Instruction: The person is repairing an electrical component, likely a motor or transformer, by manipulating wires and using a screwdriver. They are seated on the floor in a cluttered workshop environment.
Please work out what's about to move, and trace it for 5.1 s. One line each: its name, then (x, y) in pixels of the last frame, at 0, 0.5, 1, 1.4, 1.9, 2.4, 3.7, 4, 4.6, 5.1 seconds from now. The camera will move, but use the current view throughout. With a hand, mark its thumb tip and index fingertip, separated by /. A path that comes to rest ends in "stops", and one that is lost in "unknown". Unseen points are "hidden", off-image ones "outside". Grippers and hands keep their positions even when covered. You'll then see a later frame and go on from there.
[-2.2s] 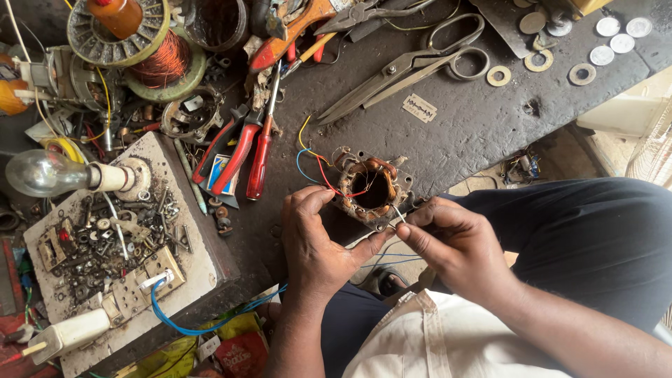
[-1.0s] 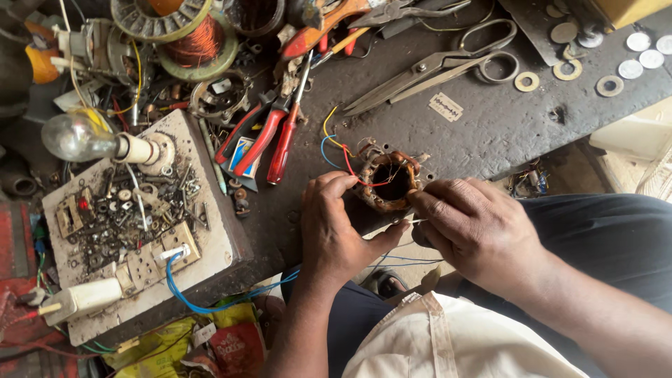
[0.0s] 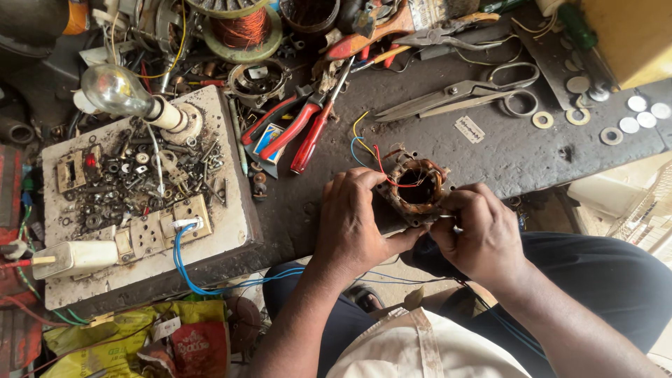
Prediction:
small thin red-handled screwdriver: (450, 218) (456, 214) (462, 209) (481, 219) (464, 225) (449, 232) hidden hidden (468, 206) hidden
right hand: (438, 216)/(452, 201) (442, 216)/(459, 187) (450, 213)/(465, 190) (461, 209)/(467, 177) (459, 221)/(414, 188) (446, 213)/(438, 198) (449, 212)/(470, 181) (450, 215)/(471, 192) (448, 216)/(477, 183) (456, 212)/(455, 199)

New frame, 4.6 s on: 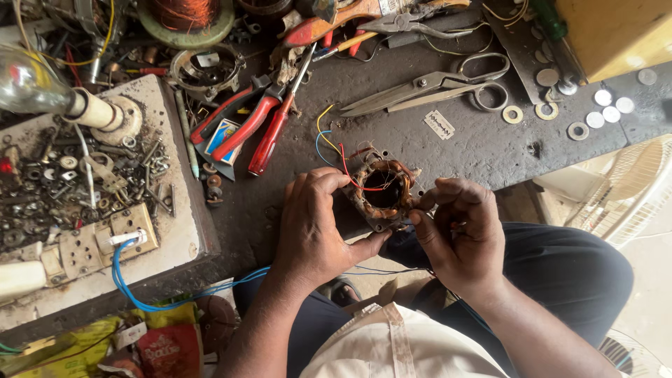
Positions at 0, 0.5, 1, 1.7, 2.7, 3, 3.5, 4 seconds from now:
copper-wound motor stator with colored leads: (383, 191) (387, 189) (397, 187) (402, 188) (391, 180) (386, 181) (383, 182) (382, 186)
small thin red-handled screwdriver: (436, 211) hidden hidden (424, 248) hidden hidden (432, 246) (427, 251)
left hand: (386, 232)/(347, 178) (389, 231)/(348, 172) (415, 218)/(395, 190) (407, 203)/(401, 194) (394, 203)/(390, 195) (396, 204)/(391, 197) (392, 203)/(387, 200) (392, 207)/(388, 202)
right hand: (416, 221)/(445, 187) (425, 216)/(423, 203) (417, 224)/(424, 215) (409, 246)/(410, 225) (459, 257)/(443, 219) (414, 254)/(415, 204) (412, 248)/(408, 223) (409, 259)/(403, 226)

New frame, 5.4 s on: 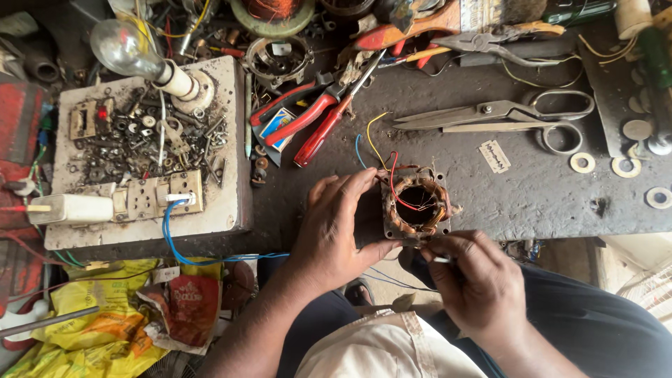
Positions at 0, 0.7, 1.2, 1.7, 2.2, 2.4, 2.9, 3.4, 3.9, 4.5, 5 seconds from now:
small thin red-handled screwdriver: (452, 261) (441, 276) (458, 258) (447, 253) (446, 253) (442, 256) (486, 280) (471, 258) (461, 257) (461, 258) (465, 261)
left hand: (392, 246)/(369, 171) (401, 275)/(411, 252) (411, 265)/(423, 245) (418, 263)/(425, 245) (418, 260)/(402, 223) (419, 261)/(407, 224) (426, 251)/(425, 238) (418, 257)/(423, 245) (425, 254)/(428, 241) (414, 240)/(391, 196) (412, 239)/(391, 202)
right hand: (430, 257)/(432, 244) (421, 269)/(427, 244) (459, 269)/(458, 246) (444, 258)/(444, 243) (438, 254)/(440, 246) (441, 258)/(443, 250) (478, 280)/(489, 258) (464, 264)/(468, 249) (453, 261)/(455, 245) (448, 259)/(450, 244) (451, 257)/(457, 246)

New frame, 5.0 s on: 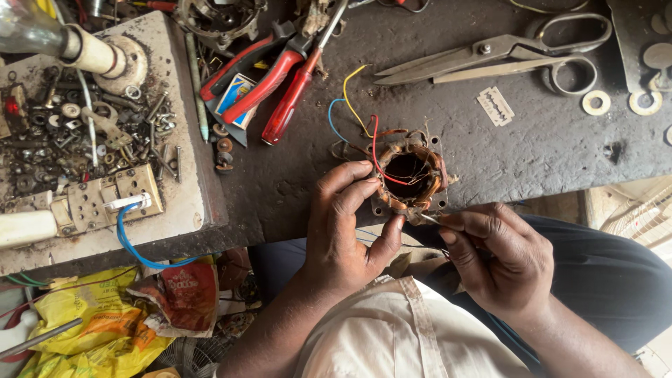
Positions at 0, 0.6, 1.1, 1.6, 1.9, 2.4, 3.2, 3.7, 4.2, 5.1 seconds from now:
copper-wound motor stator with colored leads: (407, 175) (406, 178) (405, 179) (409, 180) (410, 180) (412, 185) (403, 181) (401, 170) stops
small thin red-handled screwdriver: (459, 233) (455, 232) (451, 231) (472, 243) (476, 246) (447, 254) (464, 204) (458, 197) (527, 199) (529, 189)
left hand: (398, 216)/(371, 180) (396, 217)/(373, 181) (396, 219)/(375, 186) (398, 217)/(375, 186) (398, 219)/(374, 183) (388, 219)/(368, 186) (397, 218)/(394, 202) (393, 216)/(393, 197) (405, 219)/(381, 190) (402, 212)/(384, 188)
right hand: (443, 229)/(449, 217) (437, 229)/(439, 216) (430, 228)/(434, 220) (456, 238)/(462, 228) (449, 239)/(459, 221) (430, 246)/(424, 227) (437, 213)/(424, 169) (437, 212)/(425, 166) (479, 204)/(476, 169) (512, 204)/(532, 175)

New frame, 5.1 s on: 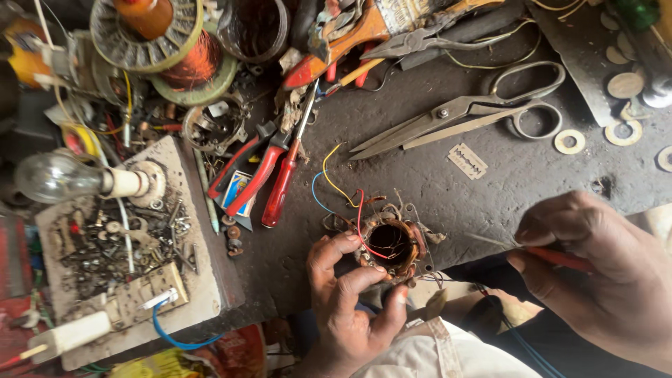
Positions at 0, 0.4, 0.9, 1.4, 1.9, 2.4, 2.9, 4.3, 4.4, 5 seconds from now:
copper-wound motor stator with colored leads: (390, 246) (396, 245) (404, 247) (406, 251) (406, 250) (399, 253) (397, 253) stops
small thin red-handled screwdriver: (530, 251) (508, 259) (494, 259) (485, 264) (473, 264) (466, 265) (471, 261) (497, 269) (505, 270) (527, 308)
left hand: (401, 289)/(378, 270) (394, 278)/(385, 264) (420, 280)/(402, 253) (421, 281)/(393, 256) (412, 272)/(380, 244) (410, 276)/(380, 244) (411, 283)/(377, 252) (411, 283)/(380, 249) (411, 285)/(380, 249) (413, 278)/(375, 251)
right hand: (517, 265)/(528, 238) (500, 278)/(516, 210) (493, 280)/(504, 201) (485, 286)/(486, 210) (478, 288)/(474, 219) (465, 283)/(460, 222) (480, 283)/(462, 222) (495, 285)/(483, 220) (512, 287)/(498, 228) (530, 308)/(523, 291)

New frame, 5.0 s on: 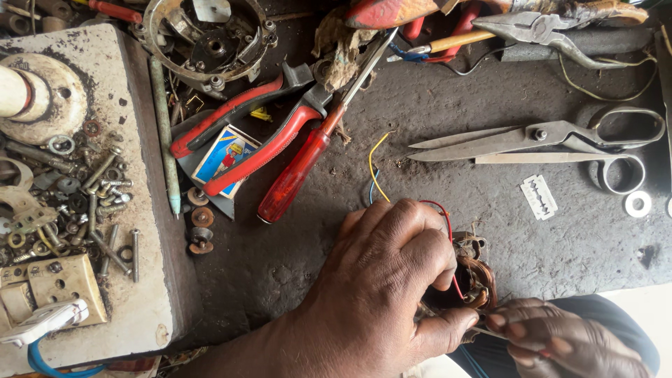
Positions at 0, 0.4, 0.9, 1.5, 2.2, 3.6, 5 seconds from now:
small thin red-handled screwdriver: (530, 345) (568, 348) (556, 326) (549, 316) (546, 332) (534, 326) (507, 339)
left hand: (467, 322)/(435, 285) (465, 323)/(438, 278) (466, 327)/(438, 279) (462, 328)/(438, 278) (461, 322)/(433, 277) (461, 319)/(427, 276) (460, 316)/(429, 271)
right hand: (525, 342)/(537, 331) (539, 341)/(541, 332) (526, 313)/(534, 294) (543, 327)/(573, 260) (536, 334)/(547, 311) (522, 343)/(555, 276) (503, 355)/(506, 343)

